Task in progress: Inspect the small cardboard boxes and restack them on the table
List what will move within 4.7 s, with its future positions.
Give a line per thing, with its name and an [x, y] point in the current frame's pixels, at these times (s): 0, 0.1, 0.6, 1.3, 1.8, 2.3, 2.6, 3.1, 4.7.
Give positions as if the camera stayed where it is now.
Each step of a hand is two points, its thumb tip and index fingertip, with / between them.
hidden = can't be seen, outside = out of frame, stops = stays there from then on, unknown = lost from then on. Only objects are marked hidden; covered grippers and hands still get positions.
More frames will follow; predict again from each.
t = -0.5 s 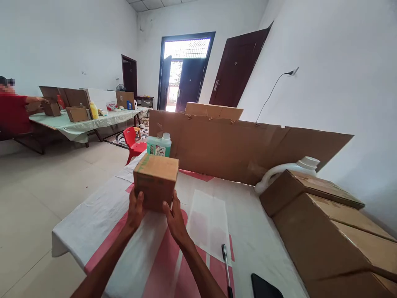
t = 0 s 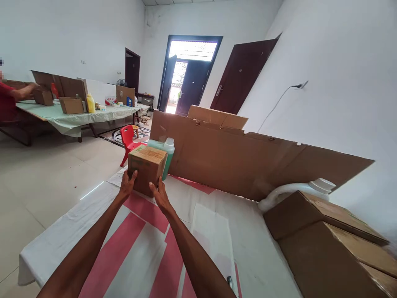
cube-like cardboard box with green print: [147, 169] [146, 168] [155, 178] stops
narrow cardboard box with white label: hidden hidden hidden hidden [173, 257] [167, 271] [181, 279] outside outside
left hand: [137, 171]/[133, 168] [140, 170]/[134, 166] [178, 226]/[160, 202] unknown

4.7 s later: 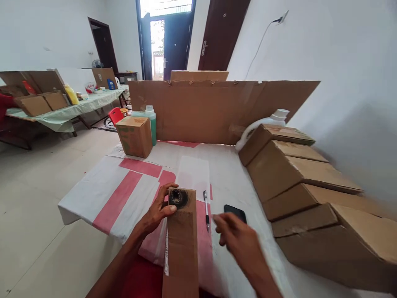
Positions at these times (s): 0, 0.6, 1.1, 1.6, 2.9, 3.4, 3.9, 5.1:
black smartphone: [235, 215] [235, 215] [235, 215] [238, 227] [196, 238] [197, 234] [230, 228] [245, 240]
pen with black grip: [207, 211] [266, 213] [242, 193] [208, 204] stops
narrow cardboard box with white label: [182, 243] [186, 249] [187, 248] [188, 244] hidden hidden [183, 242] [161, 236]
left hand: [176, 208]/[177, 187] [191, 223]/[185, 189] [189, 219]/[183, 189] [187, 215]/[182, 187] unknown

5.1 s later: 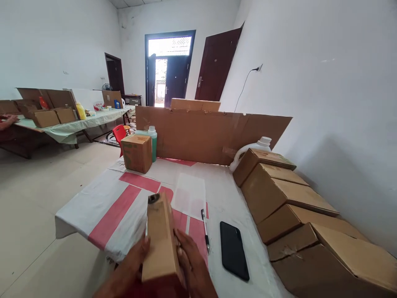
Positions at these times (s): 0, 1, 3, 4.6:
narrow cardboard box with white label: [161, 242] [129, 156] stops
taped cardboard box with torn corner: [329, 265] hidden [260, 220] [183, 192]
left hand: [145, 232]/[155, 225] [125, 160]/[126, 165] [241, 268]/[217, 213] [170, 210]/[170, 186]
right hand: [180, 249]/[175, 231] [135, 161]/[141, 159] [264, 275]/[268, 256] [194, 217]/[196, 205]

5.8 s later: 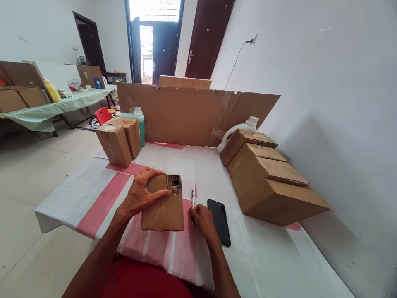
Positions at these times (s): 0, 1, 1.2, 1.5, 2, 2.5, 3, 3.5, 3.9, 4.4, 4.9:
black smartphone: [220, 221] [220, 221] [220, 221] [220, 221] [216, 216] [212, 217] [195, 220] [172, 233] [178, 229] [200, 223] [212, 220]
pen with black grip: [192, 207] [205, 205] [220, 208] [202, 203] [192, 213] stops
taped cardboard box with torn corner: [163, 203] [163, 207] [163, 207] [162, 206] [162, 206] [161, 209] [157, 211] [151, 207] [152, 210] [159, 209] [162, 187]
left hand: [170, 191]/[165, 176] [171, 199]/[165, 176] [171, 200]/[165, 177] [171, 199]/[165, 178] [170, 197]/[165, 179] [169, 200]/[164, 181] [169, 206]/[166, 186] [162, 201]/[165, 189] [166, 204]/[164, 189] [167, 203]/[163, 182] [168, 171]/[165, 161]
right hand: [188, 203]/[196, 213] [186, 194]/[181, 196] [201, 195]/[197, 197] [198, 201]/[201, 213] [206, 214]/[215, 217] [209, 213]/[211, 215] [212, 210]/[180, 210] [186, 217]/[157, 221] [190, 217]/[166, 214] [218, 213]/[185, 209] [221, 211]/[220, 224]

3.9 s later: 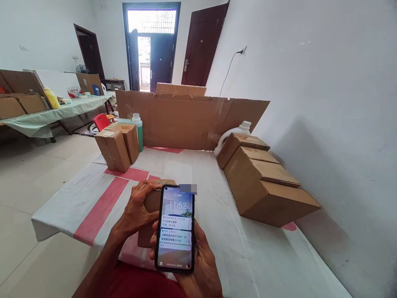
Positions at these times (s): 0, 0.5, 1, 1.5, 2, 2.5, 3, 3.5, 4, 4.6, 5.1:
black smartphone: [176, 228] [198, 222] [211, 222] [210, 214] [214, 221] stops
taped cardboard box with torn corner: [151, 213] [159, 211] [161, 190] [162, 187] [140, 198] [96, 175] [104, 167] stops
flat cardboard box with black circle: [281, 204] [281, 204] [281, 204] [281, 204] [281, 204] [281, 204] [281, 204] [281, 204] [272, 205] [150, 181] [158, 180]
left hand: [164, 206]/[163, 191] [166, 205]/[162, 185] [166, 174]/[163, 165] [145, 160]/[155, 164] [105, 200]/[116, 196] [77, 164]/[79, 161] [82, 155]/[87, 154] [156, 191]/[139, 172] [251, 205]/[235, 191] [129, 183]/[137, 179] [157, 208]/[149, 186]
right hand: [188, 217]/[164, 215] [214, 213]/[183, 210] [219, 213]/[219, 226] [199, 212]/[205, 207] [159, 198]/[164, 189] [105, 167]/[109, 169] [104, 177]/[116, 168] [320, 218]/[327, 219] [288, 233]/[276, 223] [156, 217]/[162, 200] [177, 190]/[174, 184]

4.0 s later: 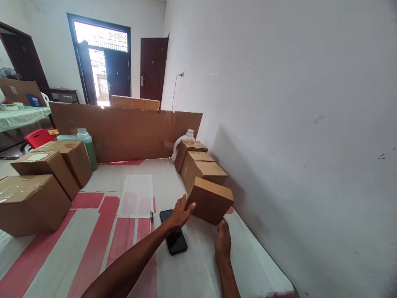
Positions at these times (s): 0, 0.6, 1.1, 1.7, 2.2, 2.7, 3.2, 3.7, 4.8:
pen with black grip: [151, 222] [151, 222] [151, 222] [151, 222] [151, 222] [151, 222] [144, 236] [153, 228] [147, 220]
flat cardboard box with black circle: [210, 200] [88, 208] [88, 207] [101, 203] [96, 205] [80, 233] [81, 297] outside [98, 288]
left hand: [197, 204]/[187, 194] [70, 216]/[85, 207] [105, 238]/[96, 214] [111, 230]/[110, 198] [92, 197]/[97, 183] [83, 206]/[92, 195] [90, 254]/[88, 233] [102, 279]/[95, 233] [103, 271]/[93, 233]
right hand: [224, 221]/[218, 214] [107, 249]/[116, 224] [131, 208]/[131, 201] [144, 206]/[137, 205] [128, 212]/[137, 191] [128, 207]/[124, 207] [147, 240]/[143, 257] [151, 237]/[154, 245] [149, 225]/[151, 229]

